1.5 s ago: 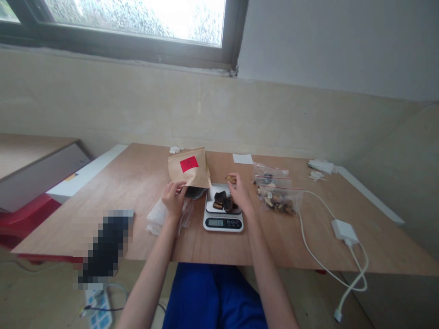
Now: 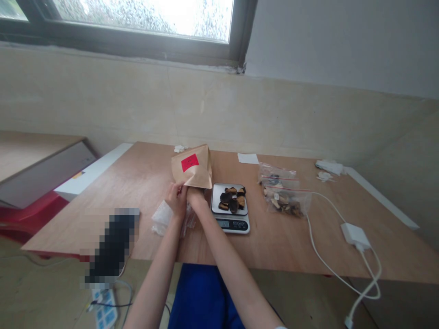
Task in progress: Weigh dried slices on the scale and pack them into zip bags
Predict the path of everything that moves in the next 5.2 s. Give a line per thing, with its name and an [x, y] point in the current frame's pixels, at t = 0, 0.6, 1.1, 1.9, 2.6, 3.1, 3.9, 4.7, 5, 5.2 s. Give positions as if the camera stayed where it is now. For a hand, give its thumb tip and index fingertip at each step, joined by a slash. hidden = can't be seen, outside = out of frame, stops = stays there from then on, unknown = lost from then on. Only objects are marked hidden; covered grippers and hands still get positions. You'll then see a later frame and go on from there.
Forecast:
left hand: [185, 183]/[185, 185] [187, 184]/[186, 185] [186, 184]/[186, 185] [186, 184]/[186, 185] [187, 184]/[187, 186] [188, 184]/[188, 185] [189, 183]/[188, 184] [191, 186]/[189, 180] [190, 210]/[187, 204] [191, 210]/[189, 208]
right hand: [178, 186]/[181, 180] [186, 189]/[183, 186] [192, 191]/[190, 183] [222, 189]/[214, 186] [196, 201]/[193, 188] [195, 198]/[189, 194] [191, 190]/[187, 186] [190, 233]/[182, 219] [189, 233]/[183, 219] [190, 231]/[182, 223]

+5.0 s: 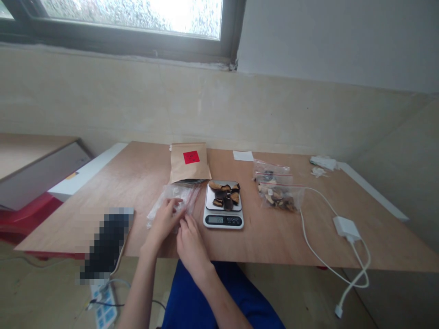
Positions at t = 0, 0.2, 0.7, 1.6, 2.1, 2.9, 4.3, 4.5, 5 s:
clear zip bag with red seal: [180, 200] [180, 201] [188, 202] [194, 194] stops
bunch of dark brown dried slices: [225, 195] [225, 195] [225, 195] [225, 195] [224, 196] [221, 194] [224, 194] [222, 193] [196, 199]
left hand: [184, 207]/[182, 202] [185, 208]/[183, 206] [187, 215]/[187, 212] [183, 185]/[183, 189] [178, 190]/[178, 195] [186, 191]/[185, 196] [182, 190]/[182, 196] stops
right hand: [183, 230]/[177, 216] [184, 228]/[176, 220] [192, 213]/[194, 212] [242, 203]/[240, 199] [229, 202]/[233, 195] [223, 194]/[223, 191] [224, 200]/[221, 194] [220, 193]/[218, 187] [212, 188]/[207, 179]

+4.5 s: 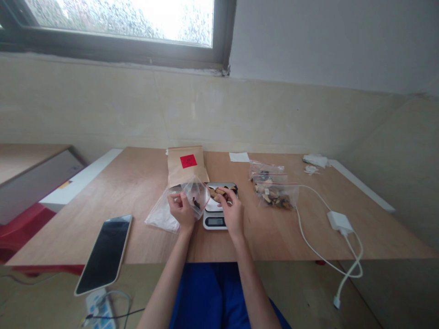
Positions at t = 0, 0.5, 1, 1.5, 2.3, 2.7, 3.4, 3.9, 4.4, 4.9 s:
clear zip bag with red seal: [193, 197] [192, 198] [192, 198] [192, 198] [192, 198] [192, 198] [194, 202] [213, 210] [221, 214] [225, 222]
bunch of dark brown dried slices: [221, 195] [195, 201] [195, 203] [194, 202] [194, 196] [194, 196] [197, 201] [215, 214] [223, 219] [229, 225]
left hand: [182, 193]/[182, 199] [180, 193]/[180, 198] [179, 193]/[179, 198] [180, 192]/[179, 198] [178, 192]/[178, 198] [178, 192]/[177, 198] [178, 199]/[178, 205] [195, 205]/[191, 197] [211, 207]/[209, 203] [201, 203]/[201, 204]
right hand: [219, 194]/[216, 189] [211, 190]/[205, 182] [208, 192]/[207, 187] [204, 189]/[203, 183] [216, 183]/[213, 176] [235, 191]/[231, 186] [208, 208]/[214, 188] [224, 206]/[213, 200] [235, 206]/[226, 197] [251, 200]/[239, 206]

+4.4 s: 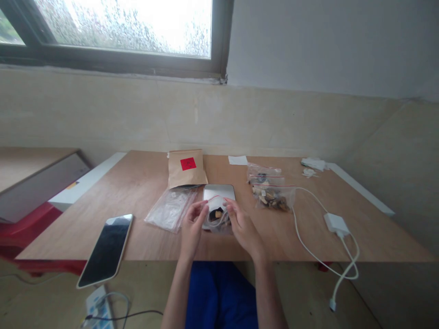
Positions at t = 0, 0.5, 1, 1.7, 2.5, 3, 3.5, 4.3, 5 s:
clear zip bag with red seal: [216, 213] [219, 220] [222, 219] [219, 218] [220, 219] [221, 219] [221, 220] [212, 220] [214, 222]
bunch of dark brown dried slices: [217, 217] [222, 223] [224, 223] [220, 221] [221, 221] [221, 222] [222, 223] [213, 224] [215, 226]
left hand: [207, 206]/[206, 203] [197, 201]/[198, 203] [198, 206]/[200, 212] [191, 206]/[194, 212] [203, 209]/[202, 209] [203, 206]/[207, 208] [210, 209]/[209, 210] [200, 208]/[198, 210] [203, 213]/[202, 215]
right hand: [229, 205]/[222, 197] [245, 200]/[234, 206] [255, 199]/[241, 204] [246, 200]/[235, 208] [239, 203]/[235, 209] [233, 207]/[232, 210] [232, 207]/[232, 212] [225, 205]/[222, 207] [221, 210]/[221, 213]

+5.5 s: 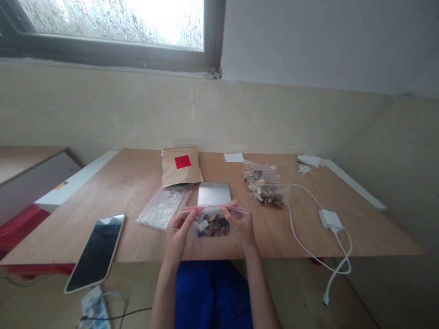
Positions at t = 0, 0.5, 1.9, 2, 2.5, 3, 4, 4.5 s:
bunch of dark brown dried slices: [213, 226] [211, 224] [212, 226] [213, 227] [212, 227] [216, 227] [204, 226] [210, 226]
left hand: [196, 211]/[200, 212] [195, 210]/[199, 208] [208, 215]/[207, 217] [209, 215]/[209, 218] [206, 213]/[205, 218] [206, 213]/[207, 215] [186, 208]/[193, 215] [182, 209]/[188, 217]
right hand: [222, 208]/[221, 212] [218, 209]/[217, 210] [213, 214]/[210, 218] [216, 212]/[212, 220] [211, 212]/[208, 217] [220, 208]/[216, 216] [219, 211]/[218, 215] [228, 210]/[227, 215]

